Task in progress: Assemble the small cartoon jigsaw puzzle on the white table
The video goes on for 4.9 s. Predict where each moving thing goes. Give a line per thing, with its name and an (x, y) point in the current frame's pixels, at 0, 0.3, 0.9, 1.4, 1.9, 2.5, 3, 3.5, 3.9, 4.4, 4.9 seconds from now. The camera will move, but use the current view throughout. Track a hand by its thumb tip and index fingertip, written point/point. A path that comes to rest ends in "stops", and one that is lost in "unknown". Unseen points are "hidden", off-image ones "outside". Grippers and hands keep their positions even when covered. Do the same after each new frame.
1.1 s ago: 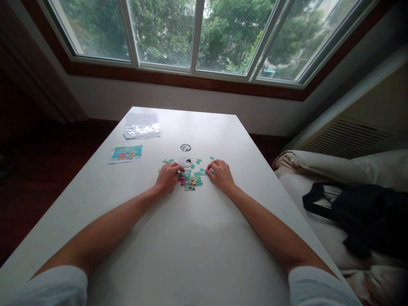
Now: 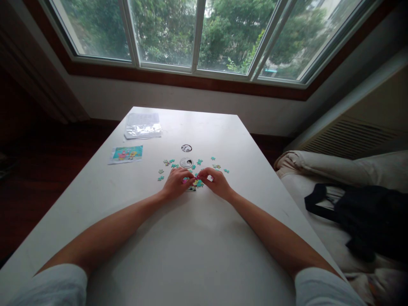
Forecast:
pink jigsaw piece: (195, 178) (190, 176) (181, 180) stops
left hand: (196, 179)/(194, 182) (189, 175)/(186, 178) (180, 181)/(176, 183) (180, 181)/(174, 183) (182, 180)/(176, 184) (182, 178)/(176, 181) (182, 178)/(176, 181) (182, 176)/(175, 181) (182, 176)/(176, 181) (181, 176)/(176, 181) (177, 168)/(173, 175)
right hand: (200, 177)/(200, 178) (199, 181)/(196, 180) (196, 191)/(190, 184) (196, 190)/(190, 183) (196, 190)/(190, 183) (196, 189)/(190, 183) (196, 189)/(190, 183) (196, 189)/(190, 183) (197, 187)/(192, 182) (218, 166)/(215, 165) (223, 166)/(221, 165)

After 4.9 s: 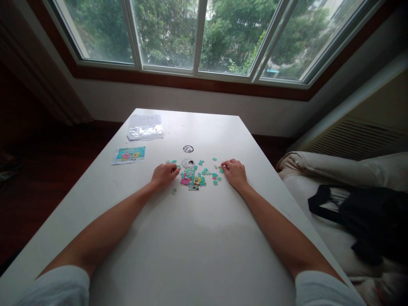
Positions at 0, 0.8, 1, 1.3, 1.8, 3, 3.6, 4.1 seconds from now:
tan and green jigsaw piece: (168, 162) (169, 162) (169, 163) (169, 164) (171, 164) (174, 166) (177, 169) (177, 169)
left hand: (179, 169)/(175, 175) (169, 165)/(171, 163) (167, 165)/(171, 166) (169, 166)/(171, 167) (171, 166)/(170, 165) (174, 167)/(177, 166) stops
right hand: (224, 167)/(222, 166) (220, 168)/(219, 167) (219, 168)/(221, 169) stops

